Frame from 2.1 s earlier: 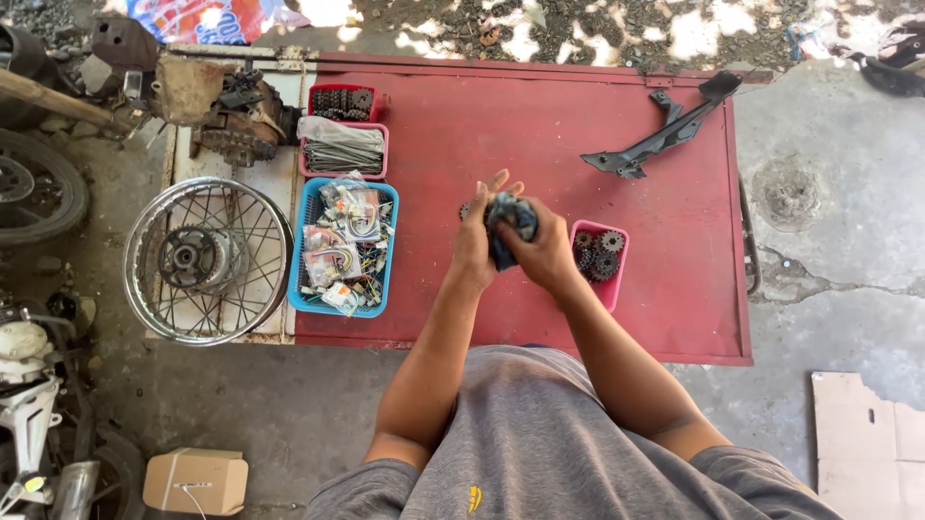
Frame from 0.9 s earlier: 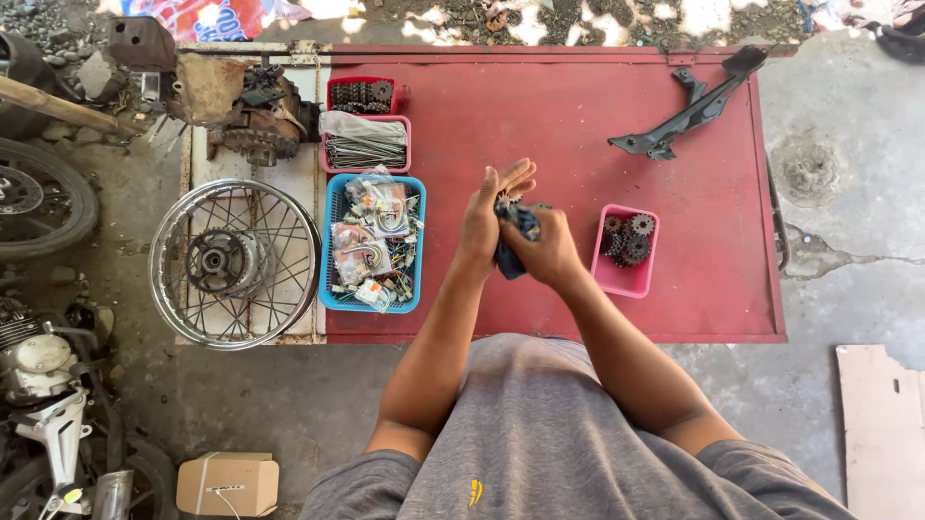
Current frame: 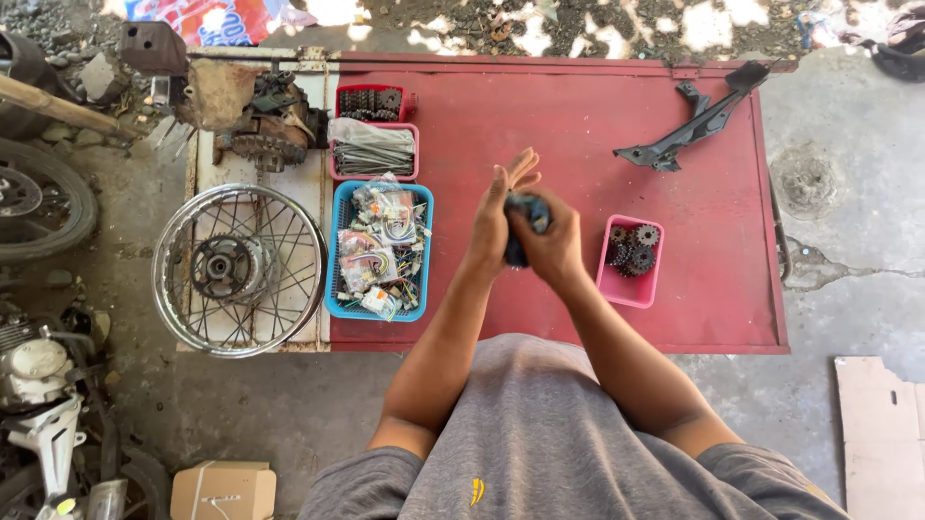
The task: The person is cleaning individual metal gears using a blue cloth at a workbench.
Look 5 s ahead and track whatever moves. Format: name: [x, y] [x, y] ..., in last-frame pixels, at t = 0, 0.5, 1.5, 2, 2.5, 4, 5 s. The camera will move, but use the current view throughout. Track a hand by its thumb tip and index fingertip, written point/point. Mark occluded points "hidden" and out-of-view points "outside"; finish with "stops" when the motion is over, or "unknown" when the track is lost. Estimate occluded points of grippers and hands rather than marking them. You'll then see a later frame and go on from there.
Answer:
blue cloth: [526, 222] [534, 222] [542, 216] [546, 219] [541, 222] [544, 220] [553, 218]
left hand: [498, 170]/[528, 152] [502, 171]/[534, 156] [521, 176]/[513, 130] [536, 183]/[548, 138] [530, 213]/[529, 134] [538, 219]/[538, 138] [538, 176]/[550, 153]
right hand: [508, 217]/[515, 202] [519, 214]/[524, 198] [529, 206]/[535, 193] [535, 204]/[534, 203] [525, 204]/[527, 200] [529, 209]/[531, 202] [532, 208]/[543, 193]

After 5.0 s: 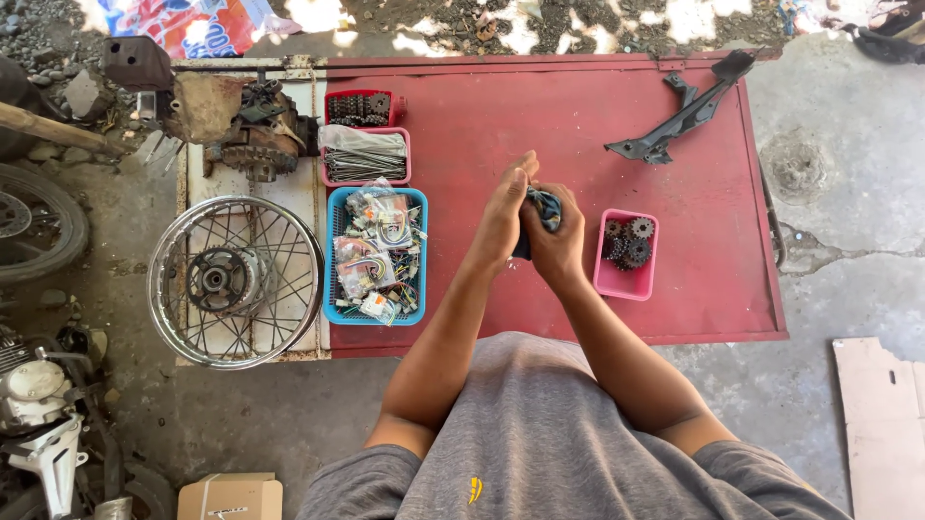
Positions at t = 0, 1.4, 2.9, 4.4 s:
blue cloth: [539, 215] [522, 233] [472, 235] [547, 229]
left hand: [522, 175]/[534, 151] [504, 171]/[531, 158] [448, 181]/[475, 184] [543, 181]/[557, 177]
right hand: [518, 206]/[529, 191] [500, 223]/[505, 213] [459, 221]/[462, 215] [538, 216]/[547, 208]

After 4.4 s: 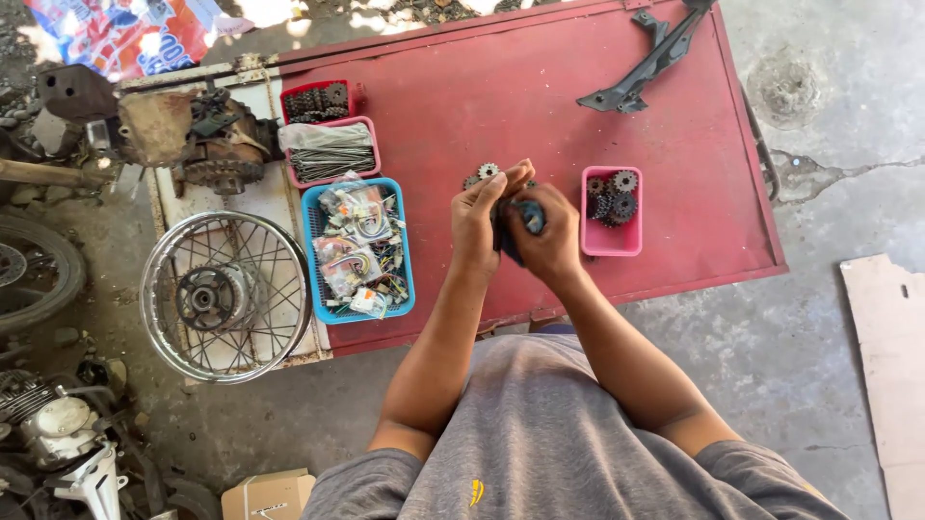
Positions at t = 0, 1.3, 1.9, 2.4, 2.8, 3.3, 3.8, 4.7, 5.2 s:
blue cloth: [519, 224] [617, 210] [596, 218] [595, 229] [594, 245] [589, 246] [553, 235] [535, 243] [573, 173]
small metal gear: hidden [614, 160] [598, 181] [592, 188] [590, 196] stops
rusty metal gear: [525, 176] [525, 176] [525, 176] [525, 176] [525, 176] [525, 176] [525, 176] [519, 200] [527, 161]
left hand: [505, 176]/[519, 169] [609, 162]/[610, 152] [603, 187]/[598, 183] [601, 196]/[592, 195] [596, 209]/[584, 207] [594, 209]/[589, 211] [534, 220]/[525, 214] [510, 207]/[516, 207] [511, 165]/[519, 155]
right hand: [508, 212]/[515, 203] [614, 174]/[618, 178] [597, 187]/[599, 190] [593, 197]/[594, 197] [596, 214]/[603, 211] [591, 215]/[590, 215] [547, 216]/[553, 202] [520, 225]/[515, 223] [559, 142]/[545, 147]

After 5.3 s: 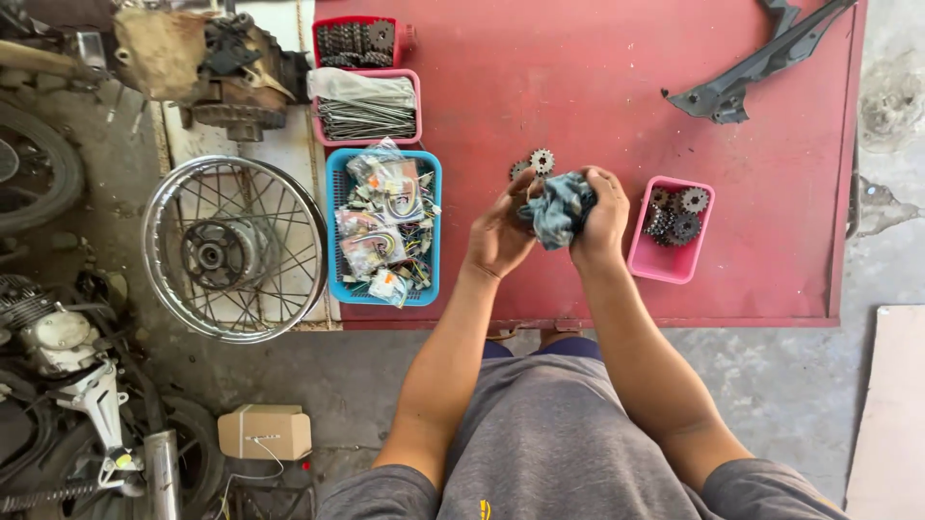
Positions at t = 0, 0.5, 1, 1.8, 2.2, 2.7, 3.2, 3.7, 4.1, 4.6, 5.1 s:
blue cloth: [558, 208] [522, 217] [538, 171] [539, 175] [560, 155] [545, 178] [588, 150] [642, 148] [642, 120] [594, 168] [598, 148]
rusty metal gear: [519, 211] hidden hidden [527, 108] [538, 93] [535, 100] [537, 122] [553, 121] [564, 121] [576, 120] [572, 118]
left hand: [511, 194]/[530, 168] [491, 170]/[520, 148] [492, 149]/[537, 110] [498, 83]/[552, 45] [497, 74]/[557, 33] [476, 64]/[563, 18] [476, 81]/[548, 73] [560, 107]/[644, 76] [586, 83]/[640, 32] [521, 88]/[618, 41] [540, 85]/[600, 38]
right hand: [593, 169]/[583, 167] [509, 244]/[509, 186] [538, 163]/[527, 150] [523, 175]/[520, 163] [543, 149]/[541, 141] [529, 175]/[526, 162] [565, 154]/[586, 132] [615, 133]/[642, 121] [583, 148]/[587, 151] [576, 155]/[575, 151] [572, 146]/[582, 135]

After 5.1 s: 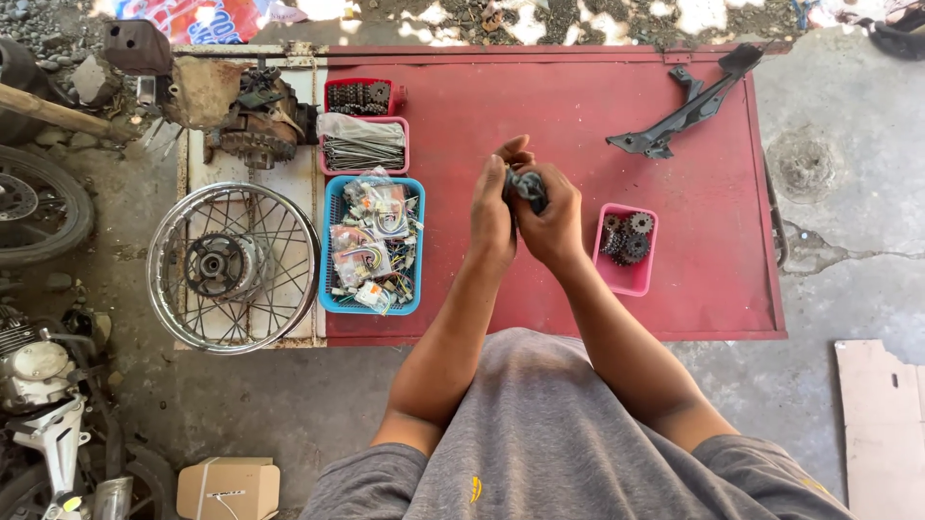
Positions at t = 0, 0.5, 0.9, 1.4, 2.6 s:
blue cloth: [528, 188] [525, 189] [532, 188] [533, 190] [560, 185]
right hand: [514, 189]/[517, 180] [509, 189]/[511, 179] [517, 189]/[522, 175] [520, 191]/[526, 181] [563, 171]/[562, 164]

